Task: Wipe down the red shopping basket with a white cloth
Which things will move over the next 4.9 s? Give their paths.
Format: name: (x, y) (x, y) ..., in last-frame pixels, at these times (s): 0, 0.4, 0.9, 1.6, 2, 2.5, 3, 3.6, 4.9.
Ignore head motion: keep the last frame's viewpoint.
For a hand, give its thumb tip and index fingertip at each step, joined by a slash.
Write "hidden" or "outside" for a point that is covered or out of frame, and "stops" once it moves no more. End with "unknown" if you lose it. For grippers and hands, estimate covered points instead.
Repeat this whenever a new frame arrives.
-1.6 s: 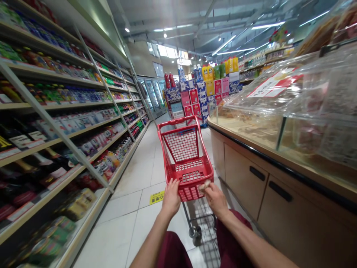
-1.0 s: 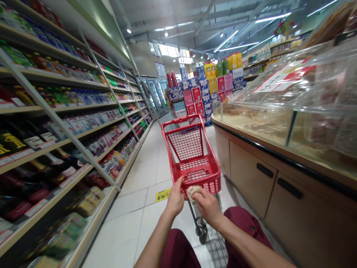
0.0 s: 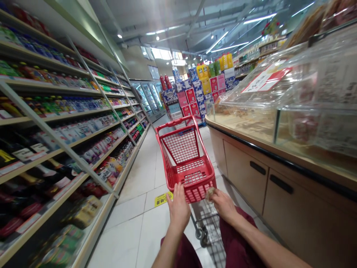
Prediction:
white cloth: (210, 194) (212, 190) (209, 181) (209, 194) (190, 198) (193, 179) (199, 182) (209, 174) (203, 179)
left hand: (181, 201)/(182, 184) (183, 206)/(186, 184) (185, 209)/(186, 185) (184, 207)/(185, 186) (181, 204)/(182, 181) (180, 203)/(181, 182) (185, 207)/(191, 188) (185, 214)/(189, 189) (188, 214)/(192, 190)
right hand: (215, 195)/(209, 195) (216, 193)/(209, 192) (216, 192)/(209, 188) (214, 201)/(207, 200) (194, 206)/(189, 207) (202, 193)/(193, 186) (209, 185)/(201, 181) (212, 183)/(206, 177) (213, 182)/(206, 178)

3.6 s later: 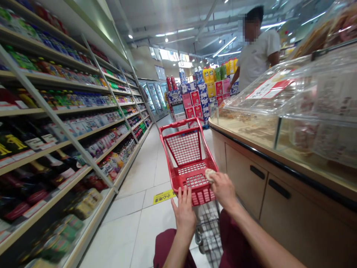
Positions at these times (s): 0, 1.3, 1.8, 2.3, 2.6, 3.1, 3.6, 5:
white cloth: (210, 175) (204, 180) (207, 175) (211, 173) (209, 178) (194, 184) (201, 179) (197, 182)
left hand: (185, 211)/(190, 188) (188, 212)/(193, 190) (188, 205)/(189, 187) (188, 202)/(189, 188) (185, 212)/(188, 190) stops
right hand: (213, 183)/(207, 178) (213, 183)/(207, 179) (215, 182)/(206, 176) (212, 182)/(205, 176) (212, 190)/(204, 182) (208, 191)/(199, 185) (211, 192)/(200, 185) (210, 192)/(199, 181)

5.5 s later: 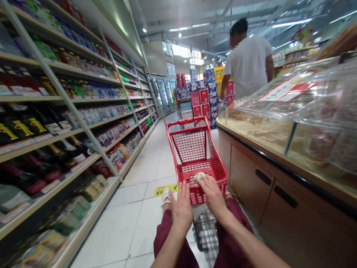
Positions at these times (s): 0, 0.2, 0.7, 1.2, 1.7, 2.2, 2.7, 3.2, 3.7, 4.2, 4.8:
white cloth: (199, 178) (204, 177) (196, 180) (201, 176) (204, 180) (190, 181) (183, 181) (189, 181) (204, 186) (196, 186) (200, 179)
left hand: (185, 205)/(188, 184) (184, 204)/(187, 183) (186, 206)/(187, 184) (184, 203)/(187, 183) (198, 186)/(200, 179) (189, 187)/(192, 182) (185, 187)/(189, 182) (189, 187)/(192, 183) (196, 189)/(199, 185) (190, 188)/(194, 185) (200, 177)/(194, 169)
right hand: (209, 189)/(200, 178) (210, 188)/(201, 177) (208, 192)/(199, 182) (208, 191)/(199, 179) (215, 184)/(215, 171) (212, 184)/(211, 172) (212, 186)/(210, 174) (211, 182)/(207, 172) (212, 187)/(208, 176) (211, 187)/(208, 176) (205, 187)/(199, 182)

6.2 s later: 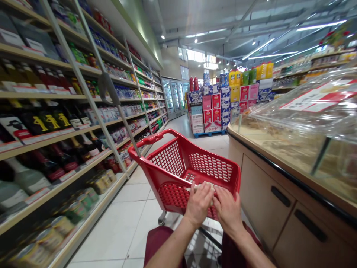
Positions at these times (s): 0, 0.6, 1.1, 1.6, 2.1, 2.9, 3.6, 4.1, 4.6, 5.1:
red shopping basket cart: (189, 176) (192, 173) (195, 177) (196, 177) (195, 178) (194, 177) (196, 177) stops
white cloth: (206, 187) (198, 182) (173, 174) (184, 176) (163, 168) (155, 161) (188, 176) (180, 169) (172, 169) (172, 169)
left hand: (204, 194)/(208, 187) (198, 184)/(203, 181) (172, 177)/(179, 169) (175, 181)/(183, 172) (166, 173)/(170, 164) (161, 166)/(164, 159) (180, 177)/(185, 170) (178, 173)/(182, 166) (174, 172)/(178, 166) (175, 173)/(179, 165)
right hand: (215, 195)/(214, 187) (217, 192)/(214, 187) (228, 186)/(226, 187) (234, 183)/(229, 186) (234, 182)/(230, 186) (233, 184)/(230, 186) (235, 185)/(230, 184) (237, 182)/(232, 183) stops

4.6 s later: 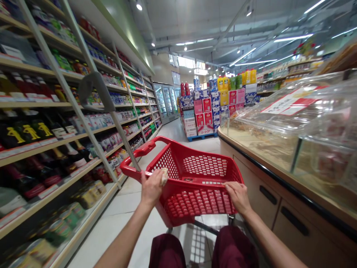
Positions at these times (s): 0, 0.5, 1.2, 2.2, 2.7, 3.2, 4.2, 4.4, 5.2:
white cloth: (164, 176) (164, 176) (205, 183) (198, 180) (219, 177) (209, 178) (245, 179) (217, 177) (218, 178)
left hand: (166, 180)/(170, 173) (167, 180)/(171, 172) (196, 180)/(203, 176) (173, 179)/(170, 181) (174, 182)/(171, 182) (174, 182)/(172, 184) (174, 184)/(176, 181) (176, 184)/(177, 180) (175, 188)/(179, 180)
right hand: (227, 185)/(222, 187) (228, 184)/(223, 186) (202, 187)/(203, 178) (206, 184)/(201, 176) (220, 187)/(218, 175) (222, 188)/(213, 178) (243, 189)/(235, 176) (232, 190)/(223, 178) (232, 190)/(223, 179)

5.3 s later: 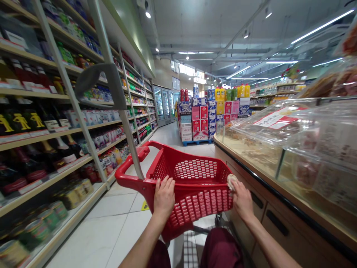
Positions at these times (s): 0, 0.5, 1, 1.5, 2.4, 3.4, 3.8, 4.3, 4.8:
white cloth: (231, 181) (216, 179) (161, 180) (132, 168) (146, 199) (188, 207) (198, 202) (210, 191) (214, 180)
left hand: (171, 188)/(176, 181) (143, 183)/(143, 172) (134, 187)/(143, 175) (133, 187)/(142, 175) (133, 188)/(143, 175) (166, 195)/(173, 181) (170, 191)/(174, 178) (179, 196)/(184, 181) (182, 198)/(185, 181)
right hand: (230, 192)/(224, 181) (216, 190)/(211, 180) (166, 189)/(157, 183) (142, 173)/(132, 170) (154, 212)/(146, 208) (193, 209)/(184, 204) (203, 206)/(195, 200) (216, 203)/(207, 194) (221, 199)/(214, 189)

